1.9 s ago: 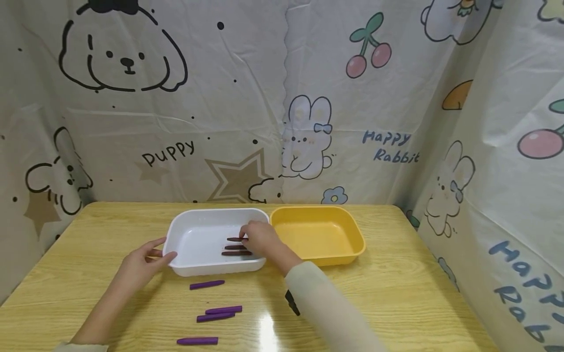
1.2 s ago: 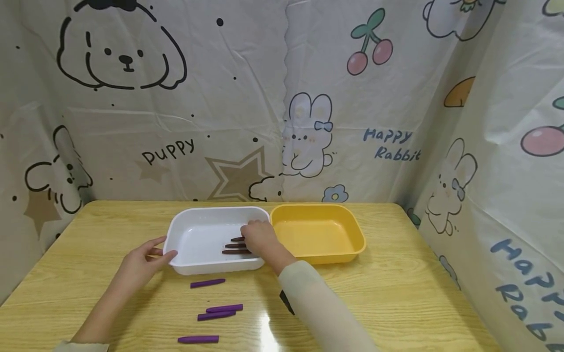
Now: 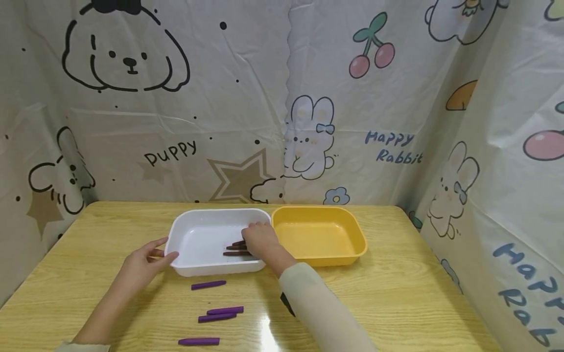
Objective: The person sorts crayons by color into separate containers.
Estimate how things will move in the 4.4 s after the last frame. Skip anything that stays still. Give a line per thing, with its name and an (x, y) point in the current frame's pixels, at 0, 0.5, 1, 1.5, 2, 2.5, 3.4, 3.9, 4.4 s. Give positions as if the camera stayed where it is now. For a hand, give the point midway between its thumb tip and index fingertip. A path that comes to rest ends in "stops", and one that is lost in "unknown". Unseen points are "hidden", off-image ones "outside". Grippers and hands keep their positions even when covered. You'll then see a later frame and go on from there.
right hand: (249, 238) (242, 235) (240, 232) (244, 234) (258, 235) (273, 233) (312, 227) (338, 221) (357, 222)

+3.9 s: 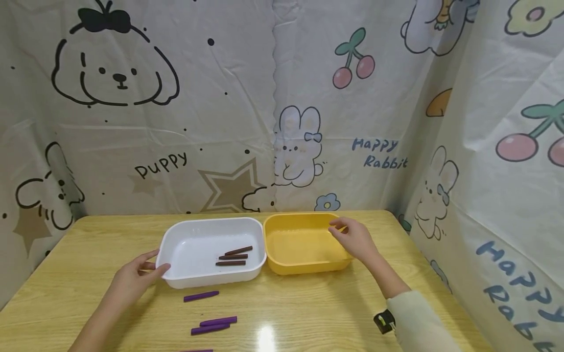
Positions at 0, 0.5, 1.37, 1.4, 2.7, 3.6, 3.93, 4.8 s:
purple crayon: (198, 350) (198, 350) (198, 350) (198, 350) (198, 350) outside outside (221, 307)
left hand: (167, 255) (168, 255) (167, 255) (167, 255) (189, 302) outside outside (226, 307)
right hand: (328, 226) (347, 226) (346, 231) stops

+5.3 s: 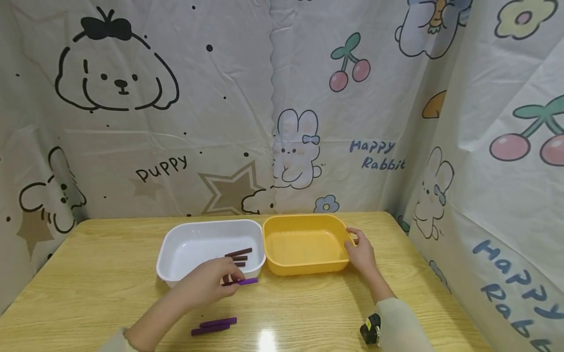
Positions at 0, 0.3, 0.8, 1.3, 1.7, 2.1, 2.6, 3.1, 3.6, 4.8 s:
purple crayon: (241, 282) (251, 269) (260, 255) (279, 246) (291, 245) (297, 247) (301, 252) (299, 256) (299, 255) (293, 256)
left hand: (243, 281) (251, 270) (260, 257) (278, 249) (289, 247) (293, 249) (296, 253) (292, 256) (292, 254) (289, 252)

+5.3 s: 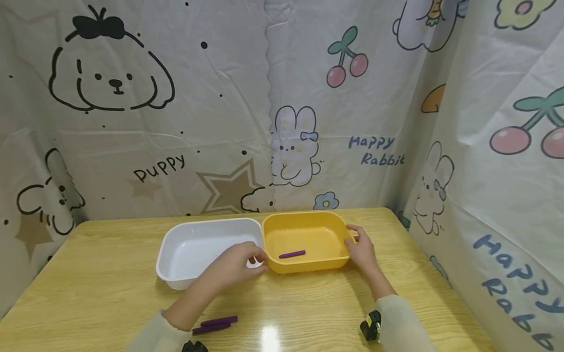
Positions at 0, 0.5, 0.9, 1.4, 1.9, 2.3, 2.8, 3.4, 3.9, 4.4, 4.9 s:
purple crayon: (198, 297) (198, 297) (198, 297) (198, 297) (200, 296) (204, 299) (214, 296) (234, 284) (256, 266) (271, 256) (285, 247)
left hand: (268, 264) (243, 287) (209, 300) (196, 298) (197, 299) (200, 301) (212, 299) (229, 283) (250, 268) (264, 258) (278, 250)

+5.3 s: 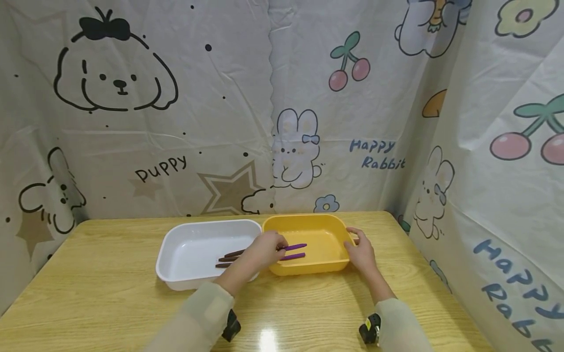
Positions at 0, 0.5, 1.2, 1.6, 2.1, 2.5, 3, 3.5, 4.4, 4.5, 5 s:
purple crayon: (293, 247) (300, 252) (302, 256) (303, 258) stops
left hand: (286, 249) (293, 252) (292, 256) (294, 257) (296, 257) (298, 250) (293, 248) (286, 254) (257, 281) (251, 285) (218, 316)

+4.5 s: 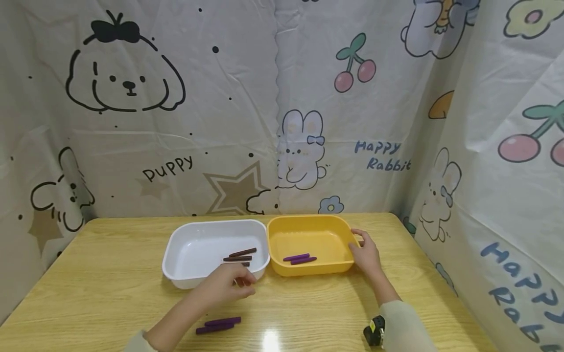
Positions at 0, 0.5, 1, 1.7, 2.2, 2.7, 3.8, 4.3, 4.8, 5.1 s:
purple crayon: (215, 328) (215, 328) (215, 328) (219, 328) (219, 329) (224, 308) (255, 262) (268, 253) (283, 242) (290, 239)
left hand: (256, 285) (223, 315) (211, 327) (214, 330) (214, 330) (219, 311) (251, 264) (264, 256) (277, 246) (283, 243)

